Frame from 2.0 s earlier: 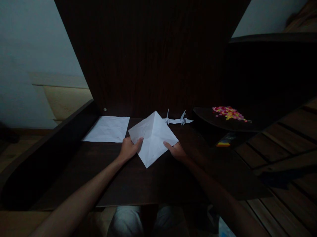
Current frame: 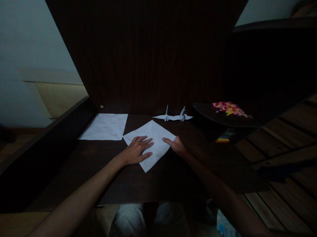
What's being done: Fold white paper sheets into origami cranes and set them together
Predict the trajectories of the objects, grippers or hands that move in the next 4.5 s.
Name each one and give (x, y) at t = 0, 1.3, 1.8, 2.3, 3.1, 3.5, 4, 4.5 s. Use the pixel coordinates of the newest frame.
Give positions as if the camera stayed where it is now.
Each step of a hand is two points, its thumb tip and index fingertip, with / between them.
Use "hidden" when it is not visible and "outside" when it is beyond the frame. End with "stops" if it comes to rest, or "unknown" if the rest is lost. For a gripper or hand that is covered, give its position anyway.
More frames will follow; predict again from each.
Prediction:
left hand: (151, 154)/(155, 144) (152, 156)/(152, 138) (149, 153)/(152, 140) (153, 154)/(152, 135) (151, 149)/(157, 145) (154, 155)/(157, 147) (151, 147)/(153, 142) (140, 136)/(127, 121)
right hand: (162, 139)/(162, 138) (157, 156)/(154, 144) (160, 148)/(154, 149) (158, 151)/(156, 147) (159, 160)/(156, 154) (162, 157)/(158, 146) (161, 145)/(159, 136) (162, 144)/(162, 139)

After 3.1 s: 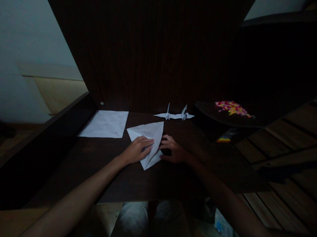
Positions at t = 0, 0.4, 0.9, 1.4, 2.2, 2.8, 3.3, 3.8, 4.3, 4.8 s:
white origami paper sheet: (149, 142) (152, 143) (152, 142) (152, 139) (154, 141) (158, 141) (160, 143) (160, 143) (159, 145) (158, 146)
left hand: (152, 148)/(157, 144) (154, 154)/(158, 146) (152, 146)/(154, 140) (141, 134)/(127, 119) (143, 139)/(140, 124) (148, 143)/(150, 130) (149, 154)/(154, 146) (153, 152)/(154, 144) (149, 148)/(154, 141) (151, 151)/(154, 142)
right hand: (160, 159)/(157, 153) (162, 156)/(159, 145) (161, 144)/(160, 135) (162, 143)/(163, 137) (162, 142)/(164, 135) (162, 142)/(163, 136) (164, 139)/(165, 135) (168, 135)/(173, 125) (169, 139)/(165, 132) (168, 141)/(161, 133)

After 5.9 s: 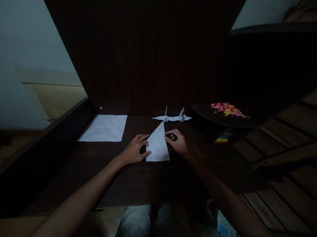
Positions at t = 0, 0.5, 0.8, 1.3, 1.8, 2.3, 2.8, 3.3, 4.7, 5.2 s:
white origami paper sheet: (158, 145) (156, 145) (155, 146) (156, 146) (155, 148) (157, 149) (154, 150) (151, 150) (152, 148) (152, 145)
left hand: (150, 153)/(148, 148) (150, 151)/(148, 134) (149, 149)/(150, 135) (147, 146)/(150, 139) (144, 146)/(153, 139) (151, 151)/(155, 145) (149, 154)/(156, 146) (143, 146)/(149, 143) (151, 153)/(152, 143) (150, 151)/(154, 147)
right hand: (165, 137)/(166, 134) (158, 152)/(158, 147) (157, 153)/(156, 152) (156, 148)/(156, 147) (156, 168)/(153, 157) (172, 139)/(166, 147) (158, 155)/(153, 141) (157, 158)/(151, 151) (163, 152)/(155, 142) (162, 149)/(157, 145)

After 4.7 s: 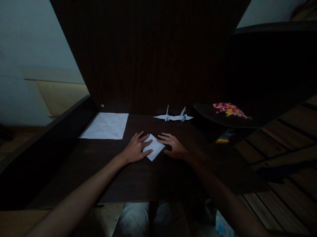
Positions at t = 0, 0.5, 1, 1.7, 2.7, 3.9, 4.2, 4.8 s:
left hand: (151, 152)/(153, 141) (151, 150)/(154, 145) (153, 153)/(154, 146) (153, 154)/(158, 145) (147, 146)/(151, 143) (148, 151)/(152, 149) (148, 146)/(148, 147) (148, 145)/(147, 138)
right hand: (164, 151)/(156, 141) (163, 148)/(158, 144) (162, 145)/(159, 144) (160, 144)/(158, 140) (159, 151)/(160, 150) (158, 154)/(158, 153) (158, 148)/(157, 143) (157, 147)/(157, 143)

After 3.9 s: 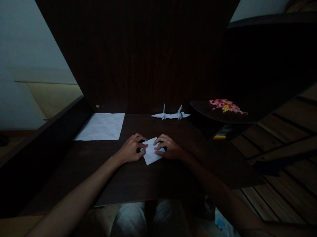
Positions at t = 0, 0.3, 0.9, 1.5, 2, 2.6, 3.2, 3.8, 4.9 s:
white origami paper sheet: (152, 151) (151, 148) (150, 147) (150, 147) (150, 152) (150, 146) (151, 141) stops
left hand: (145, 150)/(150, 148) (145, 145)/(145, 146) (146, 144)/(144, 138) (145, 144)/(144, 141) (146, 145)/(145, 136) (143, 140)/(143, 141) (141, 142)/(146, 141) (147, 152)/(149, 149) (147, 147)/(148, 142)
right hand: (155, 153)/(155, 152) (155, 147)/(154, 142) (154, 146)/(154, 141) (155, 146)/(155, 134) (154, 149)/(153, 136) (155, 145)/(154, 138) (161, 142)/(157, 144) (156, 157)/(154, 146) (157, 146)/(153, 145)

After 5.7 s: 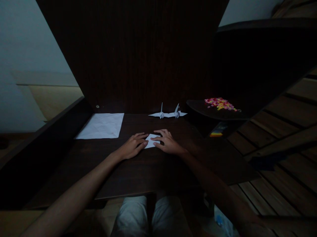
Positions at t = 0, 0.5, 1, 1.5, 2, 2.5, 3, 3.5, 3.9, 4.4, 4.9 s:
white origami paper sheet: (152, 141) (151, 144) (151, 145) (151, 148) (151, 149) (152, 151) (152, 150) (150, 150) (149, 146) (147, 138) (147, 140)
left hand: (146, 145)/(149, 143) (148, 147)/(151, 145) (148, 147)/(150, 143) (147, 147)/(151, 139) (149, 149)/(151, 146) (150, 152)/(156, 147) (149, 150)/(155, 142) (149, 147)/(151, 139) (151, 146)/(151, 134) (143, 138)/(147, 135) (144, 147)/(151, 141)
right hand: (155, 144)/(151, 140) (155, 140)/(154, 136) (155, 141)/(154, 135) (155, 142)/(152, 142) (154, 148)/(152, 147) (154, 152)/(149, 147) (155, 147)/(149, 142) (154, 145)/(151, 137) (153, 143)/(152, 133) (152, 145)/(152, 129) (153, 148)/(150, 145)

